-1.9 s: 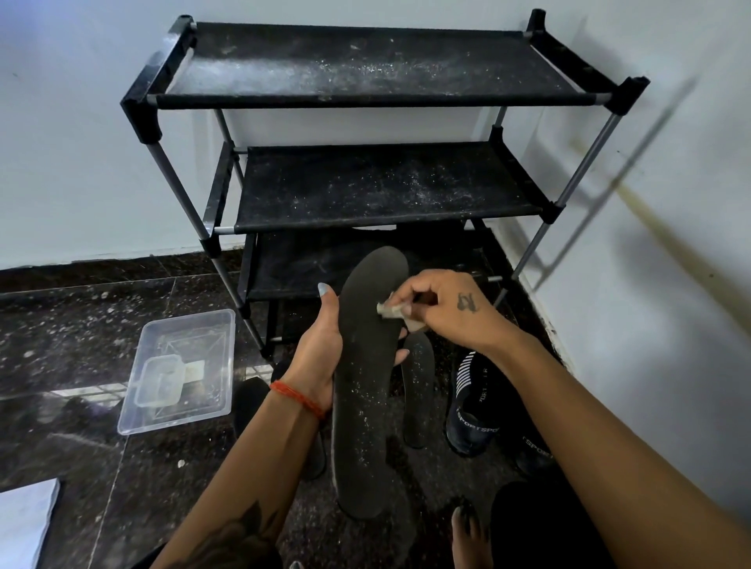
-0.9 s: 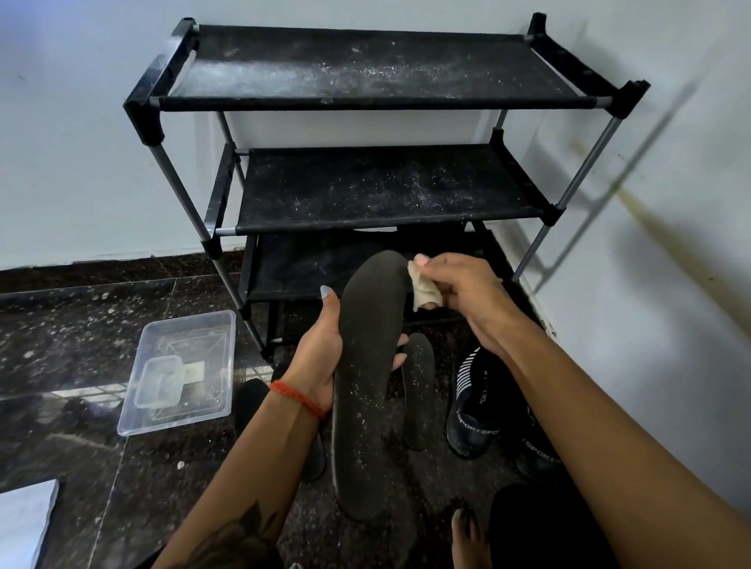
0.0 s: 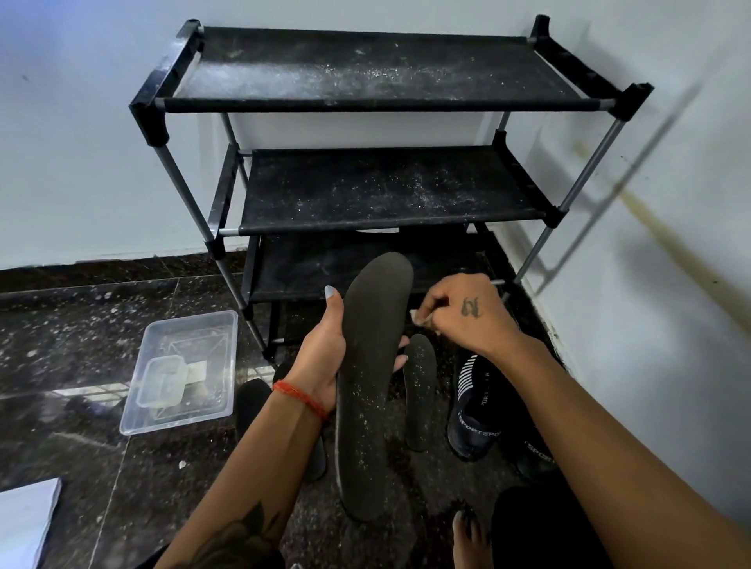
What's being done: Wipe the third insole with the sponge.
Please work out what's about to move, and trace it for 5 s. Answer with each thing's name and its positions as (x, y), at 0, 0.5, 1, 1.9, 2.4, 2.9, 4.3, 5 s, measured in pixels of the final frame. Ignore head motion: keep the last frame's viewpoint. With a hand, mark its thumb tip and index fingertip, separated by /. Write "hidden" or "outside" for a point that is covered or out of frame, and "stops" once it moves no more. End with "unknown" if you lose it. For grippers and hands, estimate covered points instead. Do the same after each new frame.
dark grey insole: (368, 381) (368, 382) (372, 387) (369, 386) (368, 382) (370, 382) (365, 376) (375, 348)
small beige sponge: (417, 317) (419, 323) (414, 279) (401, 278) (414, 269) (411, 270) (412, 316) (383, 293)
left hand: (339, 287)/(387, 317) (341, 286)/(387, 314) (355, 288)/(389, 297) (351, 286)/(393, 312) (343, 286)/(385, 310) (347, 285)/(386, 310) (333, 283)/(385, 306) (352, 291)/(408, 314)
right hand: (426, 316)/(414, 317) (425, 318)/(418, 323) (433, 287)/(414, 285) (419, 285)/(402, 280) (424, 272)/(414, 268) (414, 271)/(409, 272) (413, 303)/(405, 310) (388, 295)/(376, 286)

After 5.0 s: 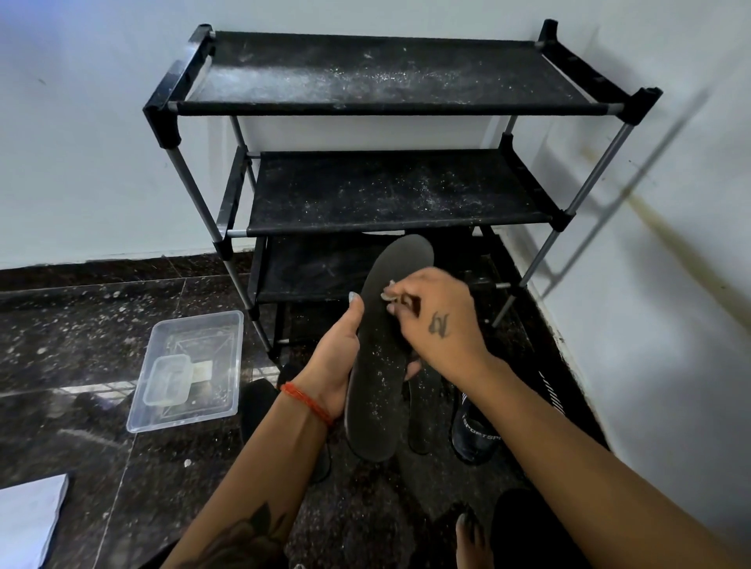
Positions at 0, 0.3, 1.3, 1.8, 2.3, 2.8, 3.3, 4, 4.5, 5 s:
dark grey insole: (381, 350) (374, 357) (382, 343) (375, 335) (372, 330) (371, 323) (377, 336) (370, 318) (374, 332) (382, 321)
small beige sponge: (390, 294) (364, 325) (381, 297) (396, 305) (381, 364) (381, 343) (385, 304) (367, 346) (401, 312) (400, 304)
left hand: (358, 292)/(414, 316) (352, 292)/(411, 321) (357, 293)/(410, 309) (346, 283)/(402, 305) (344, 288)/(392, 308) (342, 289)/(389, 306) (350, 290)/(398, 308) (342, 286)/(389, 305) (343, 282)/(394, 305) (361, 291)/(409, 306)
right hand: (395, 297)/(383, 288) (373, 342)/(358, 338) (386, 298)/(372, 288) (421, 300)/(393, 294) (398, 351)/(368, 350) (388, 340)/(371, 338) (383, 308)/(375, 294) (362, 351)/(355, 338) (399, 324)/(394, 314) (402, 306)/(393, 302)

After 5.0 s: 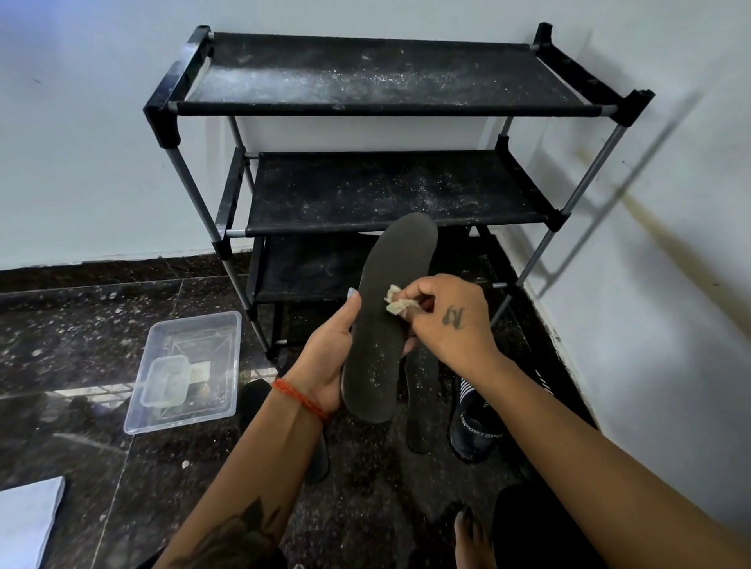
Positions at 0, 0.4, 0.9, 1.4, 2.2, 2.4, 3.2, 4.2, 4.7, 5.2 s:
dark grey insole: (381, 319) (380, 322) (385, 351) (383, 289) (374, 314) (373, 313) (371, 297) (374, 292) stops
small beige sponge: (399, 303) (380, 290) (371, 325) (365, 331) (382, 347) (398, 318) (385, 317) (396, 313) (410, 291) (377, 347)
left hand: (361, 290)/(408, 305) (354, 287)/(403, 299) (327, 281)/(390, 295) (326, 287)/(373, 307) (345, 283)/(398, 306) (344, 281)/(399, 300) (341, 279)/(399, 303) (338, 277)/(392, 293) (355, 287)/(393, 294) (343, 287)/(380, 292)
right hand: (401, 304)/(393, 300) (385, 295)/(378, 280) (369, 323)/(355, 314) (354, 331)/(351, 324) (382, 345)/(368, 335) (402, 319)/(387, 313) (388, 331)/(378, 312) (387, 319)/(385, 313) (418, 284)/(403, 269) (381, 339)/(370, 334)

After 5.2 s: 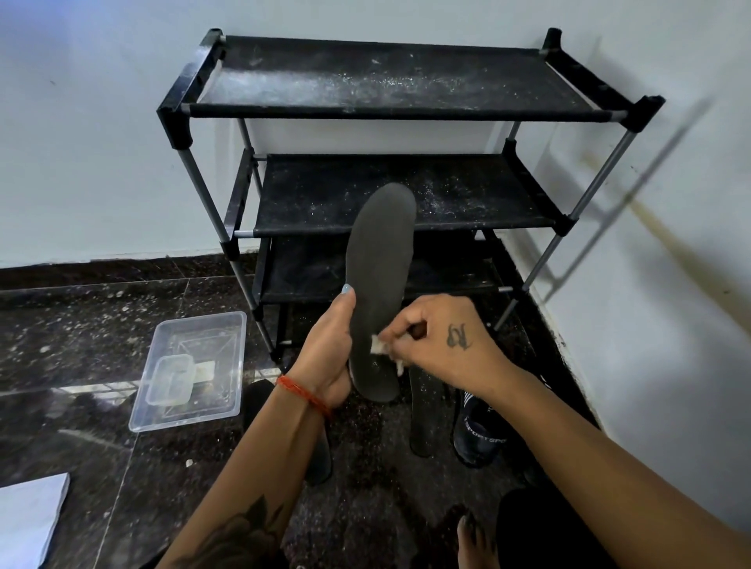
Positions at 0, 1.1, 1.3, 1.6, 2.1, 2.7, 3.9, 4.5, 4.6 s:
small beige sponge: (385, 350) (399, 321) (386, 343) (390, 323) (370, 377) (353, 381) (370, 377) (348, 372) (353, 391)
left hand: (351, 289)/(387, 294) (352, 289)/(388, 296) (346, 288)/(389, 302) (352, 285)/(400, 304) (354, 286)/(405, 305) (352, 284)/(403, 303) (346, 286)/(396, 299) stops
right hand: (389, 341)/(377, 336) (395, 323)/(388, 314) (381, 343)/(377, 337) (380, 321)/(378, 310) (372, 381)/(359, 372) (355, 384)/(343, 374) (378, 377)/(363, 374) (353, 375)/(338, 363) (355, 387)/(338, 386)

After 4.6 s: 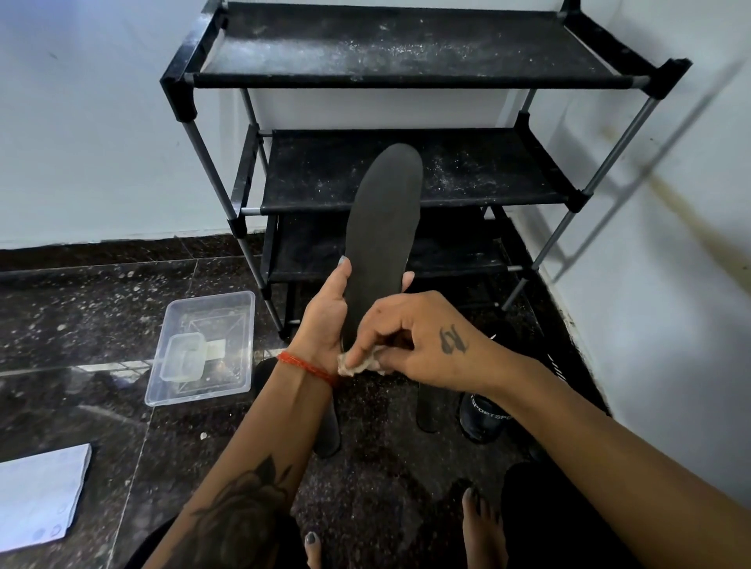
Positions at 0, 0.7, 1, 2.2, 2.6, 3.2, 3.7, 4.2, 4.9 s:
dark grey insole: (379, 257) (376, 253) (381, 251) (375, 250) (377, 254) (379, 258) (383, 267) (397, 332) (386, 392)
small beige sponge: (361, 364) (390, 364) (397, 302) (410, 335) (406, 340) (414, 303) (428, 268) (414, 324) (400, 391)
left hand: (351, 255)/(401, 272) (343, 255)/(392, 265) (350, 256)/(398, 268) (344, 253)/(391, 264) (347, 256)/(385, 265) (353, 262)/(388, 269) (358, 268)/(388, 272) (377, 333)/(395, 318) (374, 396)/(379, 385)
right hand: (364, 360)/(346, 358) (384, 366)/(372, 356) (399, 307)/(394, 290) (428, 330)/(400, 327) (401, 337)/(388, 331) (412, 301)/(403, 290) (429, 265)/(421, 253) (416, 313)/(411, 311) (401, 385)/(396, 386)

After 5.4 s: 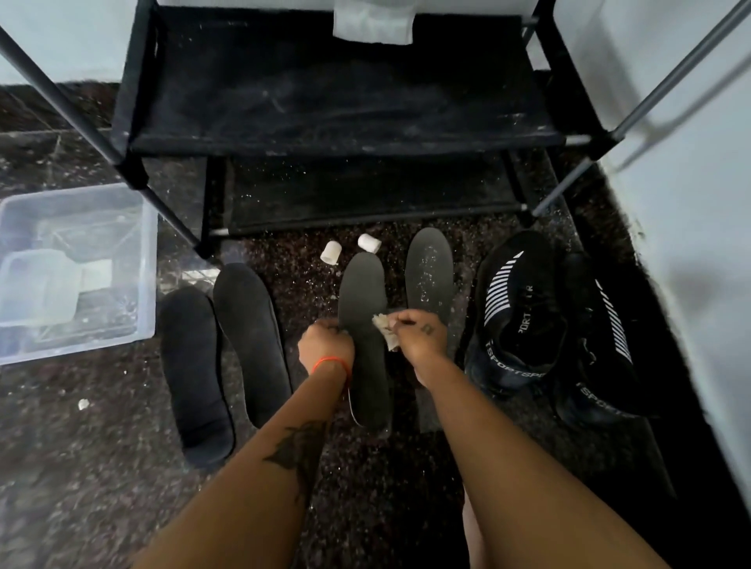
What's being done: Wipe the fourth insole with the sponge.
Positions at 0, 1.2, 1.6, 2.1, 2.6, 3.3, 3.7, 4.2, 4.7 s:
dark grey speckled insole: (429, 299) (514, 249) outside (632, 381) (630, 394) (635, 401) (683, 433) (634, 383) (601, 388)
small beige sponge: (387, 330) (526, 258) outside hidden (619, 188) (613, 177) (720, 68) (742, 44) (647, 184)
left hand: (339, 333)/(341, 321) (476, 260)/(501, 274) (578, 83)/(724, 191) (529, 22)/outside (554, 89)/(707, 141) (568, 76)/outside (650, 53)/outside (595, 25)/outside (567, 48)/outside
right hand: (394, 320)/(385, 318) (538, 237)/(534, 237) outside unknown

